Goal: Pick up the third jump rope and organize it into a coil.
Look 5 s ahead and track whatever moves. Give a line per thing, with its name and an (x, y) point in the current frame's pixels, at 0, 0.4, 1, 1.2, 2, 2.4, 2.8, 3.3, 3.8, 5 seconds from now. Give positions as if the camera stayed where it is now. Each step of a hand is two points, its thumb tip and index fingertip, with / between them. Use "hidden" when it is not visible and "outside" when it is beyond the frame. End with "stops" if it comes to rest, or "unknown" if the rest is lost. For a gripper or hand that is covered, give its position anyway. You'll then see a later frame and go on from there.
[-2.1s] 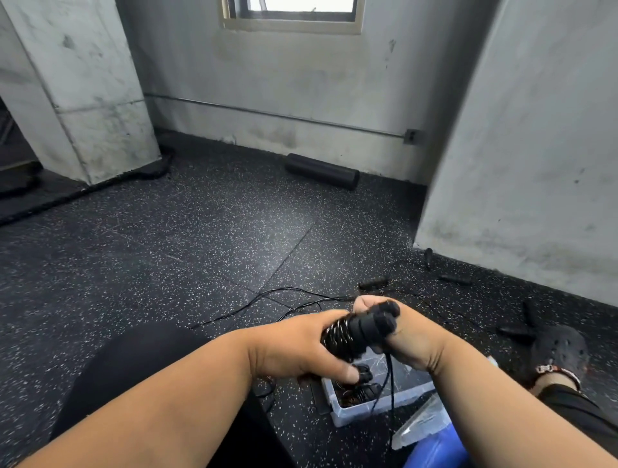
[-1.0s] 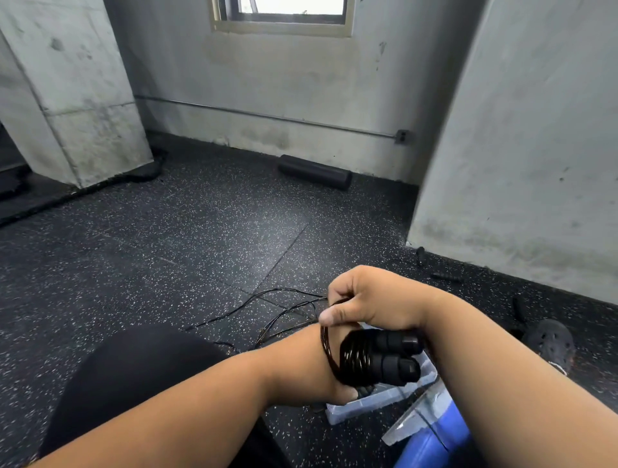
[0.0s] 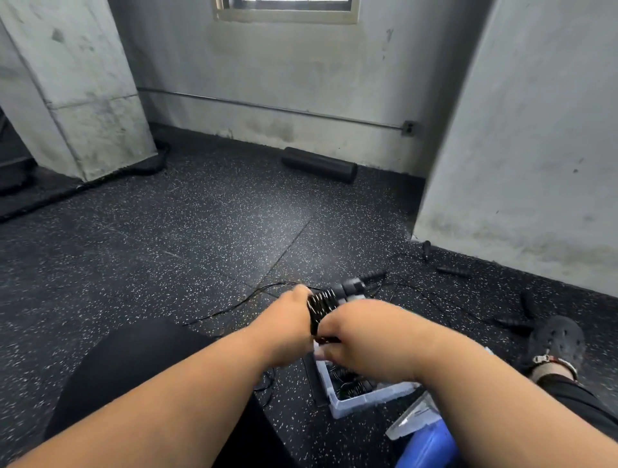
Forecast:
black jump rope: (328, 301) (368, 346) (312, 274) (308, 270) (327, 282) (330, 279) (313, 276) (306, 274) (303, 272) (309, 271)
left hand: (319, 335)/(315, 310) (350, 369)/(357, 346) (335, 302)/(327, 294) (334, 279)/(331, 287) (349, 293)/(355, 304) (351, 289)/(361, 299) (339, 276)/(348, 286) (330, 275)/(334, 283) (332, 274)/(335, 291) (336, 275)/(346, 280)
right hand: (313, 350)/(334, 349) (347, 316)/(370, 320) (346, 307)/(347, 330) (350, 294)/(346, 316) (385, 254)/(380, 275) (380, 249)/(384, 260) (349, 267)/(361, 284) (336, 292)/(337, 302) (327, 307)/(331, 303) (330, 313)/(330, 281)

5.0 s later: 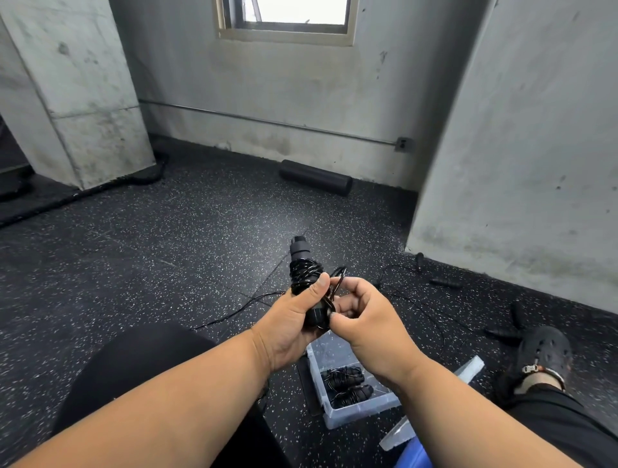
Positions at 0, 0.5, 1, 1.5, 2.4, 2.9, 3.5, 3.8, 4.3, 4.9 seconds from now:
black jump rope: (307, 277) (303, 274) (293, 271) (290, 266) (298, 268) (288, 268) (321, 285) (329, 292) (328, 303) (326, 301)
left hand: (332, 280)/(341, 286) (329, 274)/(329, 283) (324, 274)/(313, 279) (321, 268)/(301, 276) (319, 269)/(317, 279) (312, 264)/(297, 271) (323, 271)/(346, 294) (320, 273)/(363, 298) (312, 257)/(338, 280) (327, 285)/(324, 270)
right hand: (326, 317)/(327, 286) (330, 304)/(338, 293) (326, 315)/(320, 306) (324, 308)/(311, 295) (312, 318)/(311, 310) (330, 287)/(332, 300) (386, 261)/(398, 264) (354, 273)/(363, 284) (345, 276)/(357, 288) (344, 279)/(343, 279)

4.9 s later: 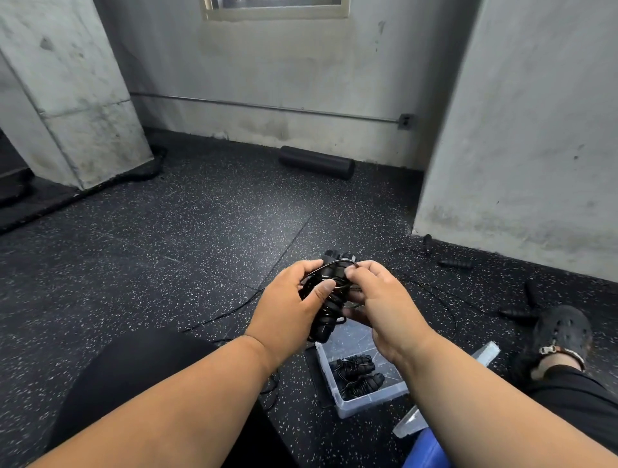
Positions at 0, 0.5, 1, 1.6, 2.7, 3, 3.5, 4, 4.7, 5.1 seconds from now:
black jump rope: (328, 297) (323, 311) (328, 322) (316, 343) (324, 348) (323, 337) (331, 357) (336, 352) (333, 347) (335, 336)
left hand: (329, 280)/(325, 263) (314, 275)/(321, 285) (331, 289)/(332, 272) (321, 278)/(319, 307) (342, 314)/(342, 312) (324, 310)/(333, 308) (327, 335)/(331, 337) (333, 326)/(338, 322) (347, 321)/(347, 334) (345, 333)/(351, 308)
right hand: (346, 273)/(345, 273) (338, 300)/(336, 301) (340, 305)/(339, 316) (336, 318)/(343, 332) (333, 323)/(317, 322) (344, 318)/(340, 326) (349, 335)/(339, 339) (348, 339)/(348, 337) (341, 337)/(350, 337) (340, 333)/(348, 333)

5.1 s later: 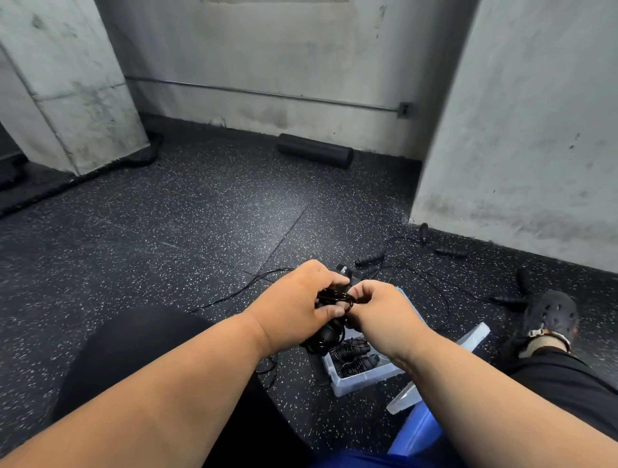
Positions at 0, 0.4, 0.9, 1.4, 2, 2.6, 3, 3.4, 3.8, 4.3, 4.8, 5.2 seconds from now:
black jump rope: (333, 311) (337, 300) (337, 304) (339, 293) (338, 299) (345, 313) (347, 323) (344, 324) (346, 313) (342, 305) stops
left hand: (343, 307)/(349, 284) (342, 299)/(341, 287) (342, 307)/(335, 293) (345, 306)/(341, 279) (344, 291)/(338, 280) (353, 308)/(357, 297) (355, 307)/(354, 304) (352, 306)/(349, 304) (353, 296)/(348, 290) (351, 288)/(345, 280) (345, 287)/(340, 279) (354, 292)/(347, 283)
right hand: (338, 308)/(345, 308) (352, 309)/(345, 303) (346, 301)/(348, 299) (352, 287)/(358, 285) (357, 299)/(354, 288) (365, 311)/(376, 306) (376, 315)/(374, 309) (367, 318)/(370, 312) (360, 299)/(366, 295) (355, 295)/(369, 291) (355, 289)/(358, 289) (362, 288)/(362, 285)

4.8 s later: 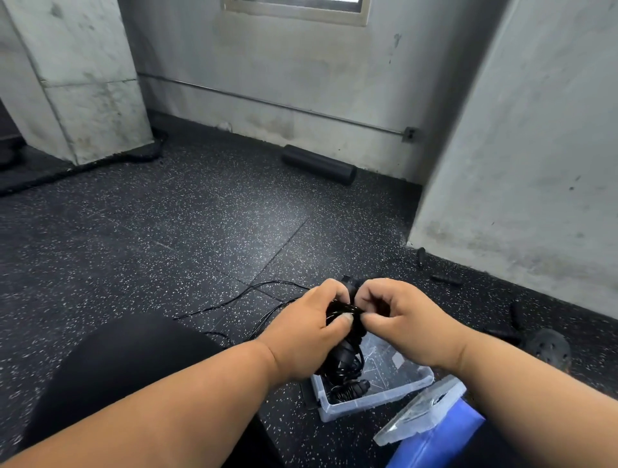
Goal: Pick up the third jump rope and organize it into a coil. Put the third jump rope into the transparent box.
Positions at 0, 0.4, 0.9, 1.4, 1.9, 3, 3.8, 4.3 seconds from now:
black jump rope: (345, 333) (349, 335) (347, 343) (345, 329) (353, 310) (381, 361) (370, 373) (379, 361)
left hand: (352, 314)/(347, 306) (361, 321)/(355, 311) (365, 365)/(358, 320) (353, 357)/(346, 297) (371, 325)/(343, 263) (361, 306)/(349, 305) (364, 308)/(350, 309) (362, 310)/(349, 310)
right hand: (363, 318)/(366, 318) (369, 317)/(370, 314) (368, 331)/(371, 325) (375, 295)/(376, 289) (358, 300)/(347, 312) (368, 349)/(385, 349) (372, 366)/(379, 369) (387, 359)/(389, 359)

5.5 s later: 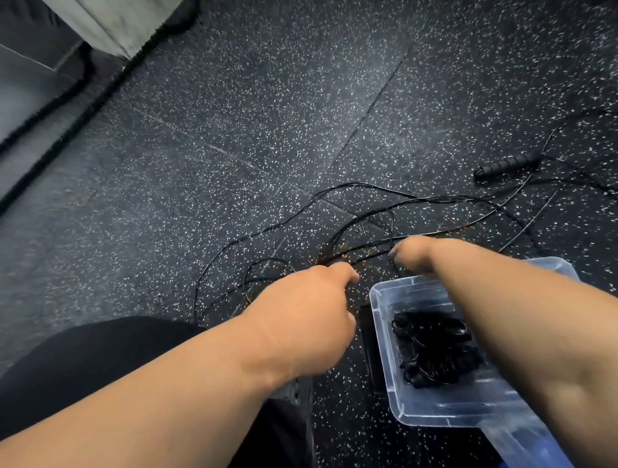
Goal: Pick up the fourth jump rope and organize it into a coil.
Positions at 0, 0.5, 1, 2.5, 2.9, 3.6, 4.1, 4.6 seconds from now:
black jump rope: (338, 236) (336, 219) (361, 236) hidden outside outside outside outside
left hand: (345, 300)/(357, 265) (355, 280)/(341, 220) (455, 335)/(427, 264) unknown
right hand: (400, 253)/(394, 251) (383, 223)/(354, 228) unknown

